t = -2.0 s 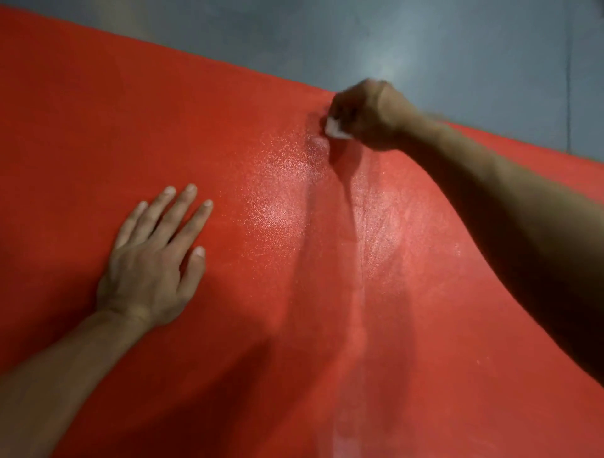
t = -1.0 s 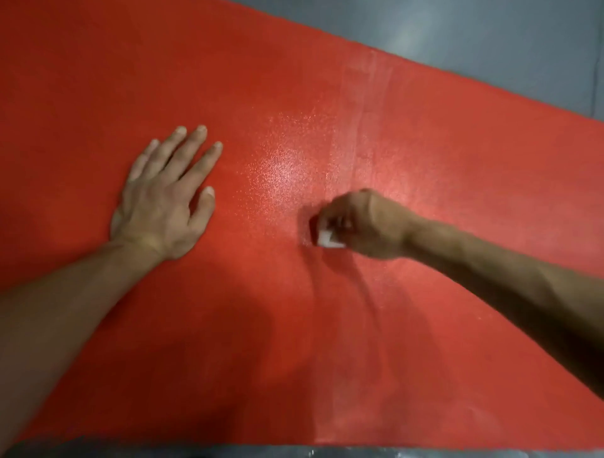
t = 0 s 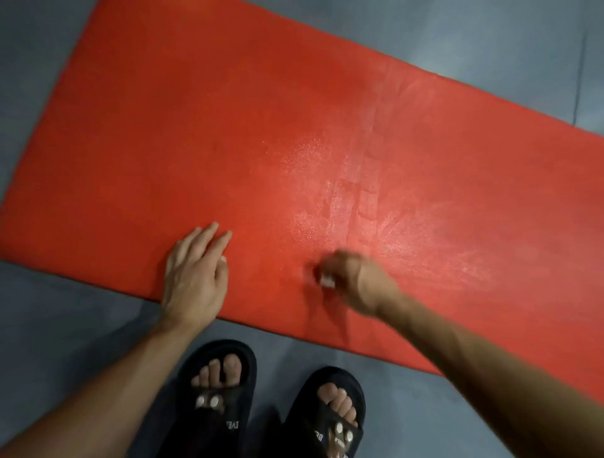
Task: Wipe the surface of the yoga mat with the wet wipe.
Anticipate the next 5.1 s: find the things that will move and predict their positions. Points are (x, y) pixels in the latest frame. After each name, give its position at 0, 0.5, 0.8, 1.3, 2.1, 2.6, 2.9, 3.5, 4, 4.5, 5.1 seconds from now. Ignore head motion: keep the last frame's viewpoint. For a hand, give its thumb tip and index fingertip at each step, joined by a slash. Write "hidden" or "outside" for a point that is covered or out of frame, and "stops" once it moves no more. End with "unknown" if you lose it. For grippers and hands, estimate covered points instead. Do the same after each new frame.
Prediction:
white wet wipe: (327, 280) (331, 254) (329, 284) (313, 358) (258, 336) (232, 323) (219, 317) (294, 325) (299, 288) (311, 238) (322, 192)
left hand: (219, 258)/(227, 233) (213, 267)/(220, 239) (222, 272)/(221, 244) (209, 268)/(218, 245) (194, 262)/(216, 243) (191, 266)/(210, 246) (191, 272)/(210, 255) (191, 276)/(208, 258) (192, 274)/(208, 257) (190, 260)/(209, 248) (228, 228)/(202, 233)
right hand: (327, 282)/(322, 281) (330, 257)/(327, 251) (332, 284)/(328, 286) (316, 357)/(307, 351) (264, 334)/(265, 332) (234, 321)/(238, 318) (222, 311)/(227, 311) (300, 333)/(292, 330) (299, 291)/(299, 290) (313, 238)/(313, 237) (322, 185)/(325, 188)

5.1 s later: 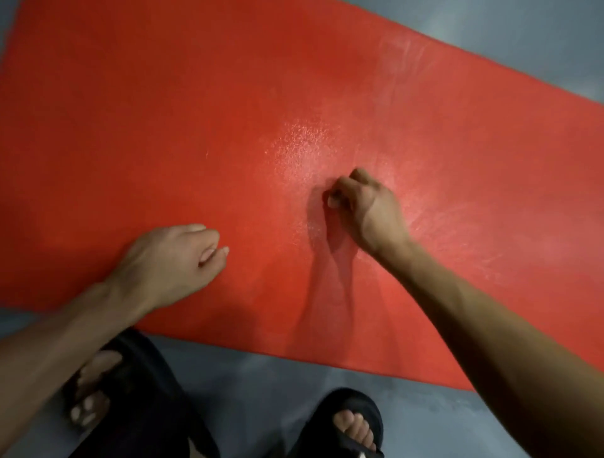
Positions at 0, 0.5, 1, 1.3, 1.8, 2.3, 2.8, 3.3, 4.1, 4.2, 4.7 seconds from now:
white wet wipe: (334, 200) (341, 173) (341, 146) (361, 68) (369, 37) (372, 28) (370, 9) (333, 3) (344, 8) (340, 42) (344, 85)
left hand: (226, 252)/(196, 260) (238, 191)/(208, 196) (239, 177)/(201, 185) (238, 178)/(198, 180) (236, 179)/(197, 178) (235, 178)/(204, 179) (236, 177)/(201, 176) (236, 176)/(204, 179) (237, 175)/(200, 171) stops
right hand: (333, 193)/(336, 196) (339, 165)/(342, 171) (341, 137)/(341, 142) (355, 70)/(356, 67) (366, 36)/(366, 40) (366, 28)/(372, 30) outside/(373, 3) outside (341, 9)/(344, 11) (344, 49)/(342, 44) (356, 79)/(345, 78)

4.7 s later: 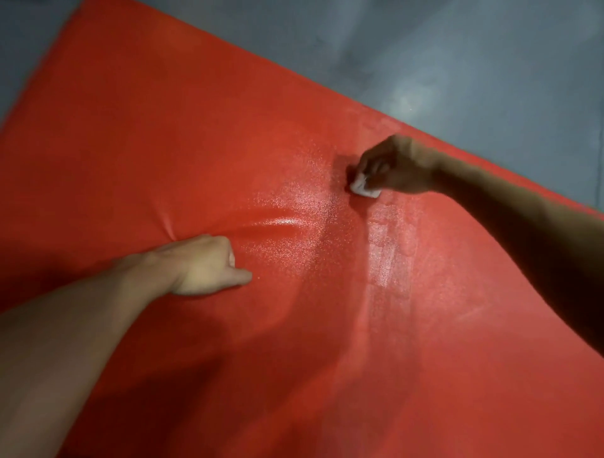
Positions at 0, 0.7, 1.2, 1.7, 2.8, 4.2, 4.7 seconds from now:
white wet wipe: (363, 186) (391, 136) (364, 194) (342, 291) (319, 405) outside outside
left hand: (244, 273)/(206, 275) (243, 272)/(206, 276) (245, 272)/(207, 276) (247, 272)/(207, 284) (209, 395)/(164, 405) outside outside
right hand: (376, 182)/(364, 179) (390, 135)/(386, 135) (361, 190)/(357, 192) (339, 286)/(338, 286) (319, 413)/(315, 386) outside outside

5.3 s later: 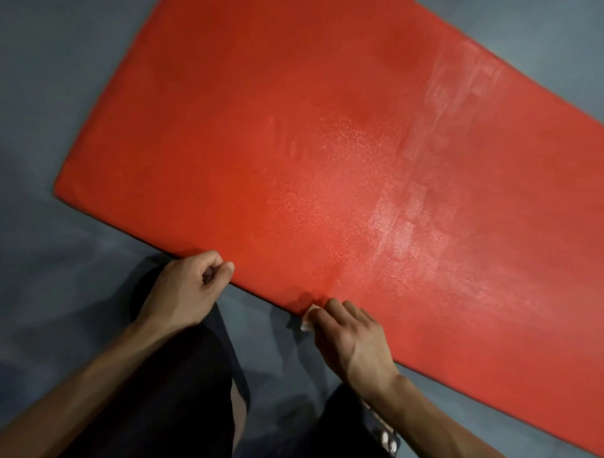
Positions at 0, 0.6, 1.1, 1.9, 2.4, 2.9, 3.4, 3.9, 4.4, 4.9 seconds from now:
white wet wipe: (310, 318) (320, 308) (314, 300) (355, 223) (354, 240) (388, 165) (405, 119) (417, 92) (429, 51) (458, 14)
left hand: (232, 263)/(209, 283) (235, 262)/(209, 280) (247, 257)/(223, 272) (276, 226)/(237, 229) (293, 190)/(265, 190) (299, 174)/(261, 178) (299, 167)/(263, 174) stops
right hand: (319, 327)/(314, 324) (320, 312)/(322, 303) (314, 303)/(314, 296) (360, 224)/(358, 221) (355, 276)/(349, 241) (374, 204)/(384, 168) (381, 162)/(397, 124) (394, 132)/(410, 94) (401, 95)/(414, 63) (422, 47)/(435, 38)

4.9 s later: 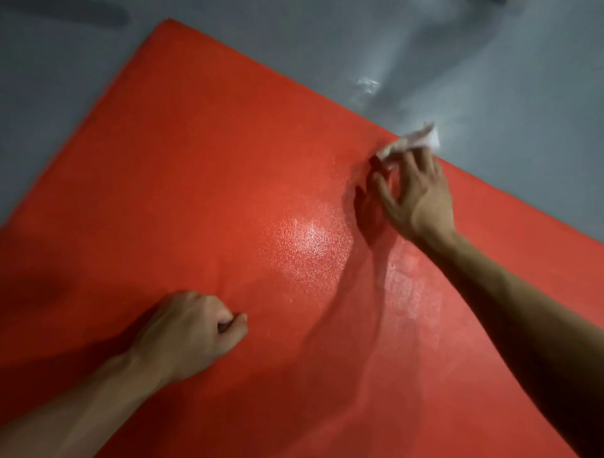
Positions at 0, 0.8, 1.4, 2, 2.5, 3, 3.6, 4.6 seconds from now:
white wet wipe: (412, 144) (411, 124) (373, 116) (376, 144) (372, 141) (366, 165) (320, 270) (241, 449)
left hand: (246, 318)/(199, 332) (246, 316)/(197, 332) (247, 315)/(199, 331) (246, 316)/(197, 329) (246, 315)/(198, 327) (244, 316)/(198, 327) (245, 339)/(202, 351) outside
right hand: (378, 175)/(390, 160) (424, 119)/(413, 126) (375, 128)/(368, 129) (354, 156)/(367, 129) (348, 147)/(367, 125) (342, 178)/(360, 147) (304, 303)/(310, 257) outside/(225, 440)

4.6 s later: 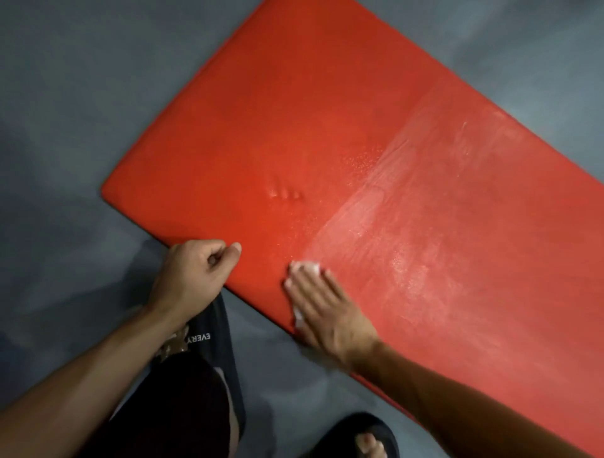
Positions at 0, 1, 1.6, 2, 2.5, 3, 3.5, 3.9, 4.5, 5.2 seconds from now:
white wet wipe: (304, 283) (216, 257) (396, 237) hidden hidden hidden hidden hidden hidden hidden
left hand: (238, 243)/(201, 267) (158, 232)/(133, 275) unknown
right hand: (299, 313)/(294, 274) (231, 288)/(204, 254) (388, 195)/(398, 226) unknown

